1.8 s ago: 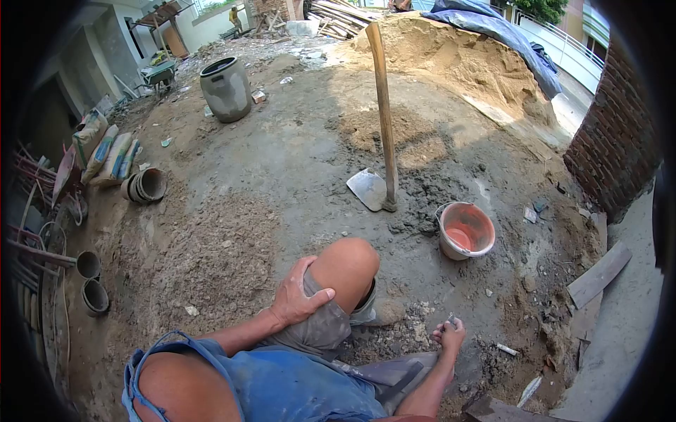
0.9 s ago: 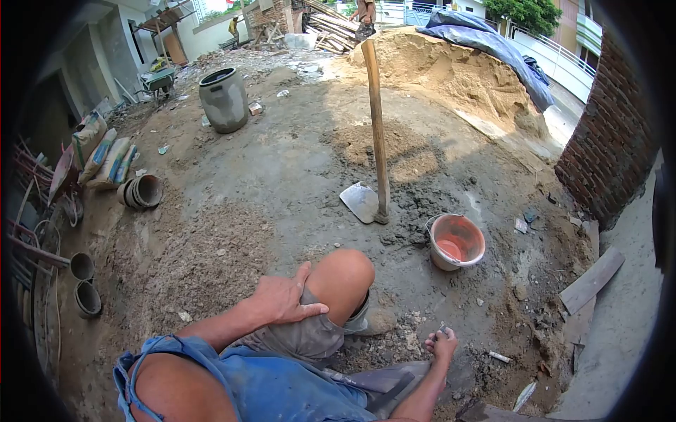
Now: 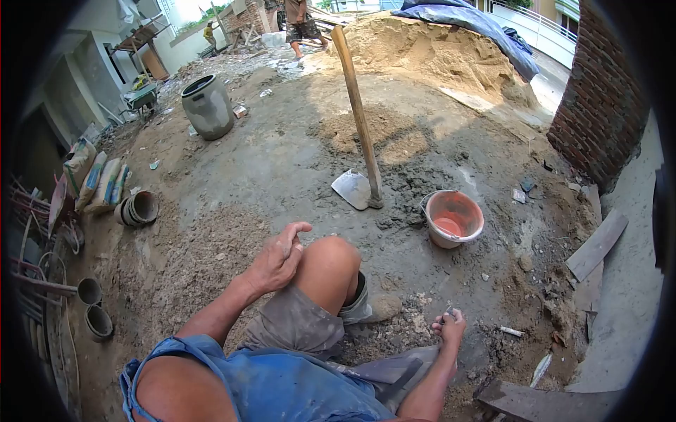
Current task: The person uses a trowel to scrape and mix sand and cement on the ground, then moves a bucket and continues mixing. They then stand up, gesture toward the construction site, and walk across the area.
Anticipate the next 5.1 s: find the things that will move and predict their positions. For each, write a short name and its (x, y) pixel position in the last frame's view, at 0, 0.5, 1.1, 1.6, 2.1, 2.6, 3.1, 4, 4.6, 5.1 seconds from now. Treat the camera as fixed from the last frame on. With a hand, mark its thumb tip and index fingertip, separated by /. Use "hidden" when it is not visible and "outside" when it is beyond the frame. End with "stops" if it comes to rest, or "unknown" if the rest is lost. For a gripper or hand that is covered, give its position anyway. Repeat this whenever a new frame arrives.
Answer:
small gray lighter-like object: (450, 313) (448, 312) (446, 309) (446, 308) (469, 303) (424, 249) (321, 170) hidden hidden hidden
left hand: (297, 244)/(307, 224) (313, 230)/(312, 193) (323, 164)/(322, 131) (292, 50)/(285, 19) (310, 267)/(319, 223) (364, 271)/(398, 266) (312, 325)/(337, 311) (200, 96)/(200, 103) (214, 83)/(213, 90) (232, 62)/(230, 66)
right hand: (445, 312)/(447, 307) (443, 310)/(445, 305) (442, 307)/(443, 303) (441, 307)/(444, 303) (464, 303)/(467, 296) (424, 250)/(425, 245) (316, 165)/(319, 169) (291, 80)/(289, 96) outside outside

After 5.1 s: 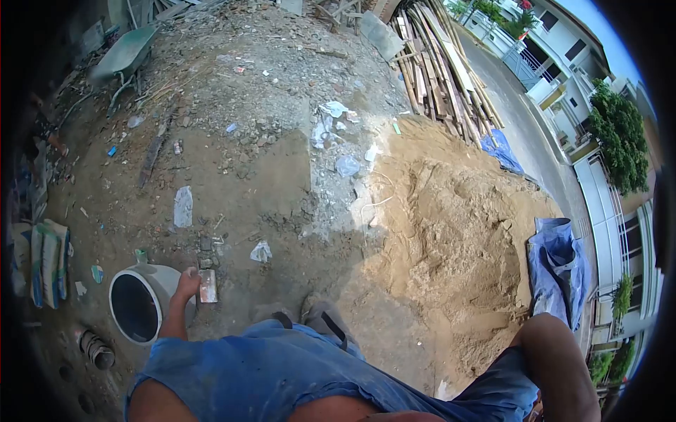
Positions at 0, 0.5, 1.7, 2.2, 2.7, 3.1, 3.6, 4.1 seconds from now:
left hand: (198, 274)/(195, 267) (271, 210)/(262, 211) (361, 42)/(356, 42) (375, 47)/(369, 49) (385, 44)/(381, 46) (381, 57)/(377, 59) (381, 55)/(376, 57) (376, 50)/(372, 54)

